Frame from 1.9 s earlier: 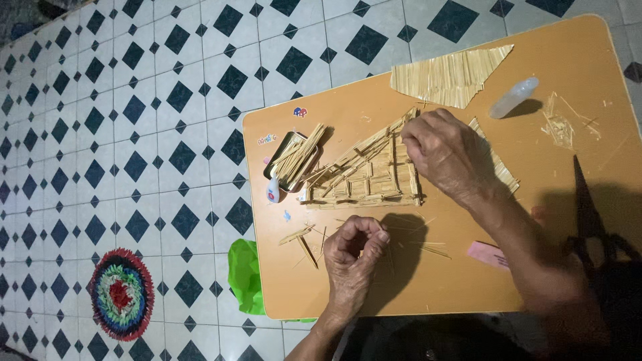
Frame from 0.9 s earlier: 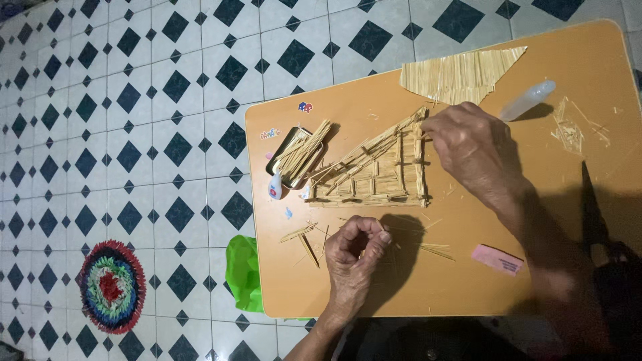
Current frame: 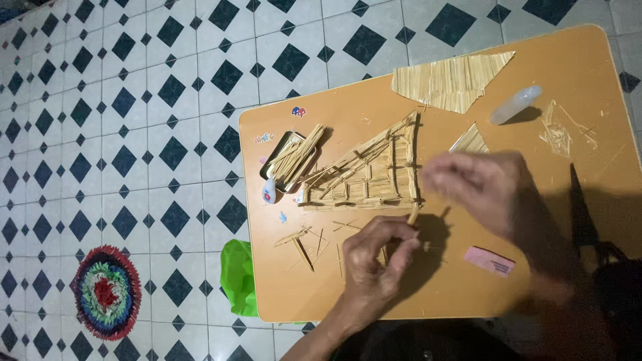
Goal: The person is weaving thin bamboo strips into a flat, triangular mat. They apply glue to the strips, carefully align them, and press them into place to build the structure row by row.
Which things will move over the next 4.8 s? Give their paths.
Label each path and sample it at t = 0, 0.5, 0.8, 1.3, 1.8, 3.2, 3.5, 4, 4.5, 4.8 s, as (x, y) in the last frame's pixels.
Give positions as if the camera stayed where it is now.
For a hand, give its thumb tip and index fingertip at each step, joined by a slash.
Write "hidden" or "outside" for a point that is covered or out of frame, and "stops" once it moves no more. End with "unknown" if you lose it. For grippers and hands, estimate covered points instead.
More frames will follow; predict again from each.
short flat bamboo strip: (413, 217) (353, 226) (353, 224) (368, 222) (417, 223) (402, 136) stops
left hand: (415, 239)/(415, 239) (359, 247)/(357, 251) (359, 243)/(357, 247) (372, 243)/(370, 250) (417, 244)/(415, 245) (387, 244)/(383, 247) stops
right hand: (432, 182)/(425, 172) (404, 139)/(410, 136) (412, 136)/(414, 143) (457, 145)/(456, 148) (421, 227)/(419, 227) (410, 139)/(407, 138) (410, 142)/(407, 140) (412, 140)/(411, 141) stops

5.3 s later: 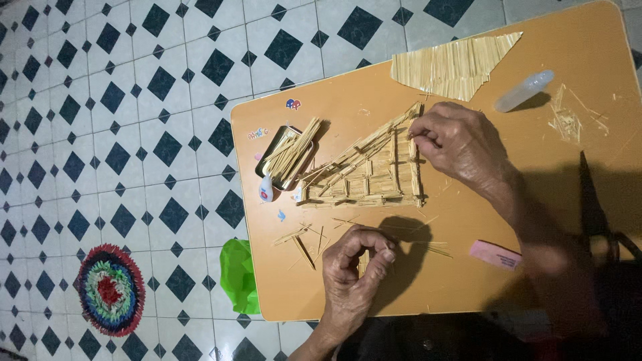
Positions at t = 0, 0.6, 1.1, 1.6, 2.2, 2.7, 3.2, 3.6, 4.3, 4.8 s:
short flat bamboo strip: (407, 131) (416, 127) (415, 118) (415, 117) (422, 122) (427, 137) (441, 136) (442, 142) (449, 142) (451, 146)
left hand: (391, 250)/(389, 255) (391, 259)/(389, 262) (387, 259)/(384, 264) (398, 276)/(396, 277) (356, 283)/(350, 282) (305, 280)/(301, 285) (335, 251)/(327, 253) (341, 247)/(339, 248) (457, 257)/(447, 252) (494, 274)/(499, 247)
right hand: (421, 137)/(415, 133) (429, 129)/(425, 131) (414, 127)/(419, 111) (412, 126)/(423, 120) (428, 140)/(432, 135) (427, 128)/(443, 122) (441, 131)/(449, 114) (442, 136)/(449, 121) (451, 140)/(454, 129) (454, 153)/(451, 146)

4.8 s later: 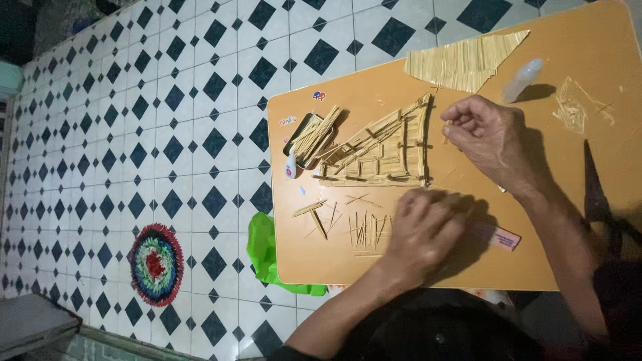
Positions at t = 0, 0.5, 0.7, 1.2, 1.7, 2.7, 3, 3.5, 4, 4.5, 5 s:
small white glue bottle: (291, 165) (291, 165) (288, 160) (265, 162) (343, 160) (383, 148) (385, 147) (383, 148) (375, 152) (351, 154) (345, 158)
short flat bamboo strip: (445, 123) (416, 117) (404, 114) (414, 117) (411, 129) (426, 124) (426, 126) (423, 130) (414, 136) (407, 150) (404, 154)
left hand: (469, 225)/(475, 203) (287, 168)/(273, 155) (291, 171)/(285, 160) (269, 168)/(264, 169) (344, 169)/(341, 158) (376, 152)/(379, 140) (377, 151)/(383, 139) (372, 151)/(379, 139) (357, 147)/(376, 135) (343, 146)/(353, 134) (342, 147)/(351, 131)
right hand: (448, 129)/(446, 124) (412, 115)/(408, 100) (404, 121)/(402, 110) (412, 120)/(421, 120) (410, 115)/(413, 109) (430, 116)/(424, 113) (431, 116)/(425, 113) (425, 121)/(421, 117) (419, 130)/(415, 125) (411, 144)/(403, 135) (406, 146)/(398, 142)

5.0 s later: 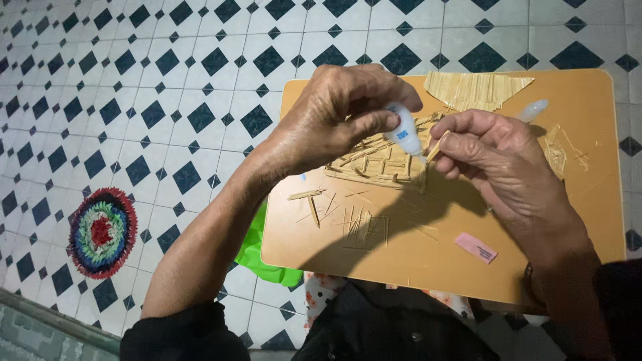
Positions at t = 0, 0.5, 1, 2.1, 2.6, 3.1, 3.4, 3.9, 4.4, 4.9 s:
small white glue bottle: (403, 129) (407, 123) (412, 116) (418, 112) (420, 114) (424, 114) (425, 114) (428, 111) (431, 109) (381, 86)
short flat bamboo strip: (437, 146) (441, 146) (443, 145) (446, 146) (446, 146) (448, 150) (448, 145) (451, 147) (454, 146) (441, 119)
left hand: (403, 118)/(416, 105) (405, 110)/(420, 102) (411, 103)/(422, 97) (421, 96)/(427, 92) (426, 97)/(428, 98) (429, 96)/(436, 97) (428, 99)/(430, 100) (437, 92)/(435, 98) (439, 89)/(438, 95) (367, 97)/(369, 81)
right hand: (442, 139)/(433, 135) (446, 139)/(436, 134) (450, 130)/(443, 136) (453, 129)/(449, 136) (454, 131)/(450, 136) (454, 135)/(449, 137) (460, 137)/(453, 137) (463, 139)/(455, 136) (466, 135)/(458, 135) (452, 115)/(450, 109)

